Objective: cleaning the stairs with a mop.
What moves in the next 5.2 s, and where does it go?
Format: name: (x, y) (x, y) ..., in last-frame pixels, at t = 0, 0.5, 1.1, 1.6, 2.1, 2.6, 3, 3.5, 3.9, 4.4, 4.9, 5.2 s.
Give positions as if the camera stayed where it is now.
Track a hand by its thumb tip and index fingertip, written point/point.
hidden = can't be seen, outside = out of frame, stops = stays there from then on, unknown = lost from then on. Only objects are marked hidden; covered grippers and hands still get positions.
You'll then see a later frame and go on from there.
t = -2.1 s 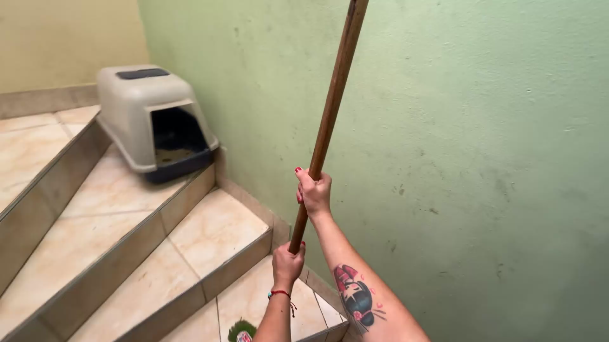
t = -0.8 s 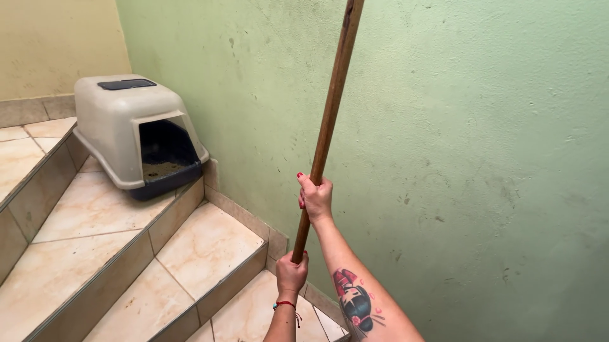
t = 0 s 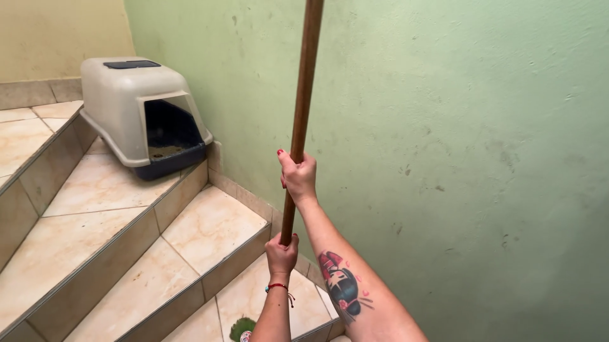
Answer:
wooden-handled broom with green bristles: (287, 231) (276, 231) (286, 248) (268, 287) outside outside outside outside outside outside outside outside
left hand: (294, 236)/(291, 242) (284, 235)/(282, 241) (297, 249)/(292, 254) (284, 281)/(285, 282) (329, 322)/(321, 324) outside outside outside outside outside (354, 341)/outside outside
right hand: (281, 151)/(287, 164) (265, 155)/(273, 166) (283, 171)/(286, 187) (254, 217)/(264, 238) (326, 271)/(330, 298) outside (353, 308)/(362, 338) (330, 334)/outside (401, 285)/(412, 315) (334, 296)/(342, 329) (336, 298)/(342, 331) (346, 265)/(349, 288)

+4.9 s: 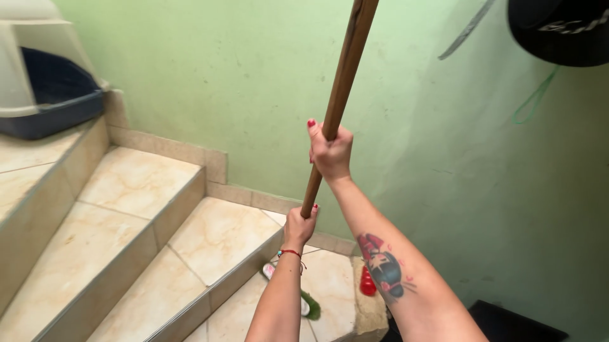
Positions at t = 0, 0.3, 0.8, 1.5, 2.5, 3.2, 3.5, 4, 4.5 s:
wooden-handled broom with green bristles: (308, 203) (299, 201) (254, 216) (285, 237) (274, 240) (204, 296) (229, 258) (214, 266) (203, 276)
left hand: (317, 204)/(310, 216) (305, 206)/(300, 215) (262, 219)/(262, 228) (290, 239)/(283, 247) (269, 259)/(263, 258) (204, 310)/(197, 305) (225, 275)/(220, 273) (215, 280)/(206, 278) (205, 287)/(198, 287)
right hand: (311, 121)/(318, 145) (314, 90)/(318, 110) (243, 117)/(253, 137) (317, 108)/(318, 118) (335, 123)/(340, 141) (266, 182)/(267, 192) (297, 144)/(299, 160) (285, 153)/(286, 171) (266, 155)/(269, 177)

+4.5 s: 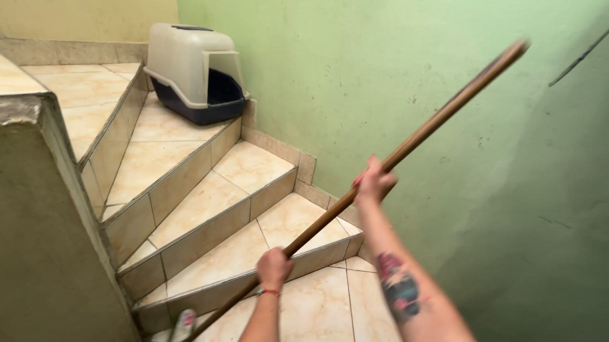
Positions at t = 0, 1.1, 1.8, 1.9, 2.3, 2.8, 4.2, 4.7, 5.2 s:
wooden-handled broom with green bristles: (296, 246) (283, 279) (330, 241) (362, 227) (380, 231) (327, 239) (319, 259) (411, 327) outside
left hand: (289, 260)/(284, 259) (272, 290)/(270, 284) (318, 255)/(313, 253) (360, 237)/(348, 239) (377, 245)/(371, 245) (322, 246)/(316, 248) (326, 257)/(323, 263) (418, 327)/(408, 325) outside
right hand: (373, 156)/(372, 175) (365, 206)/(362, 216) (422, 145)/(419, 159) (458, 111)/(456, 126) (439, 120)/(438, 131) (404, 145)/(402, 154) (331, 204)/(334, 218) (476, 271)/(479, 293) outside

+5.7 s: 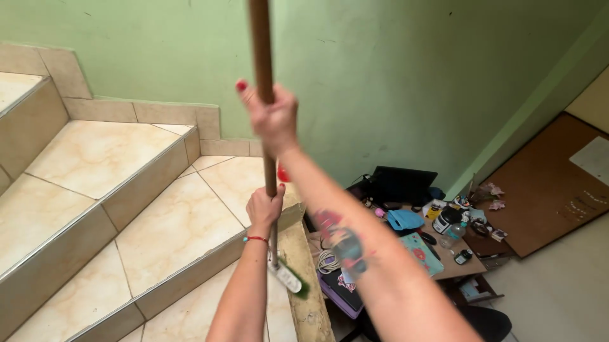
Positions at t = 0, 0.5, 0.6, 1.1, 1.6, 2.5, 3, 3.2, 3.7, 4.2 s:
wooden-handled broom with green bristles: (271, 183) (232, 189) (229, 184) (224, 196) (168, 230) (92, 244) (160, 204) (195, 203) (204, 206) (210, 209)
left hand: (284, 186)/(280, 192) (250, 188)/(244, 200) (241, 191)/(235, 201) (230, 209)/(228, 215) (169, 243)/(165, 245) (97, 258)/(97, 261) (166, 214)/(165, 219) (209, 201)/(208, 211) (211, 204)/(210, 212) (219, 201)/(219, 208)
right hand: (242, 81)/(258, 106) (194, 80)/(197, 91) (212, 58)/(212, 77) (235, 69)/(242, 93) (207, 119)/(205, 145) (120, 117)/(128, 136) (180, 62)/(188, 81) (170, 52)/(180, 74) (185, 108)/(197, 133) (195, 90)/(203, 112)

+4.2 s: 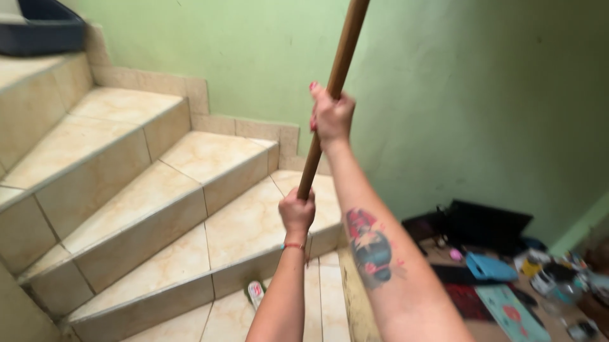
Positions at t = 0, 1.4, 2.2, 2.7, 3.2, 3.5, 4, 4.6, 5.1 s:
wooden-handled broom with green bristles: (306, 184) (352, 272) (266, 264) (284, 276) (511, 323) outside outside outside outside
left hand: (311, 186)/(308, 193) (372, 247)/(366, 254) (268, 269)/(266, 268) (277, 288)/(272, 286) (501, 331)/(488, 325) outside outside outside outside
right hand: (314, 84)/(316, 100) (330, 169)/(339, 195) (307, 138)/(307, 156) (365, 174)/(363, 185) outside outside (553, 286)/(549, 305) (450, 272)/(448, 285) (431, 292)/(437, 308)

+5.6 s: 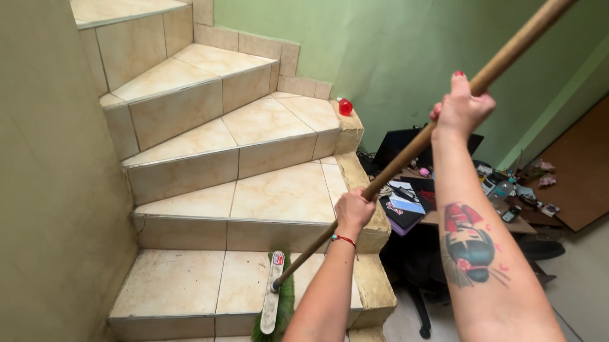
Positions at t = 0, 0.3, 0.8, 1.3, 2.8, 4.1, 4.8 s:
wooden-handled broom with green bristles: (377, 185) (378, 179) (324, 201) (308, 204) (281, 195) (262, 188) (308, 189)
left hand: (378, 192)/(370, 194) (372, 192)/(368, 189) (312, 213)/(309, 211) (293, 214)/(291, 212) (268, 204)/(267, 204) (255, 198)/(253, 198) (298, 201)/(295, 201)
right hand: (463, 69)/(467, 83) (473, 63)/(470, 82) (418, 131)/(420, 142) (400, 141)/(400, 152) (370, 126)/(368, 137) (355, 106)/(352, 121) (413, 86)/(418, 100)

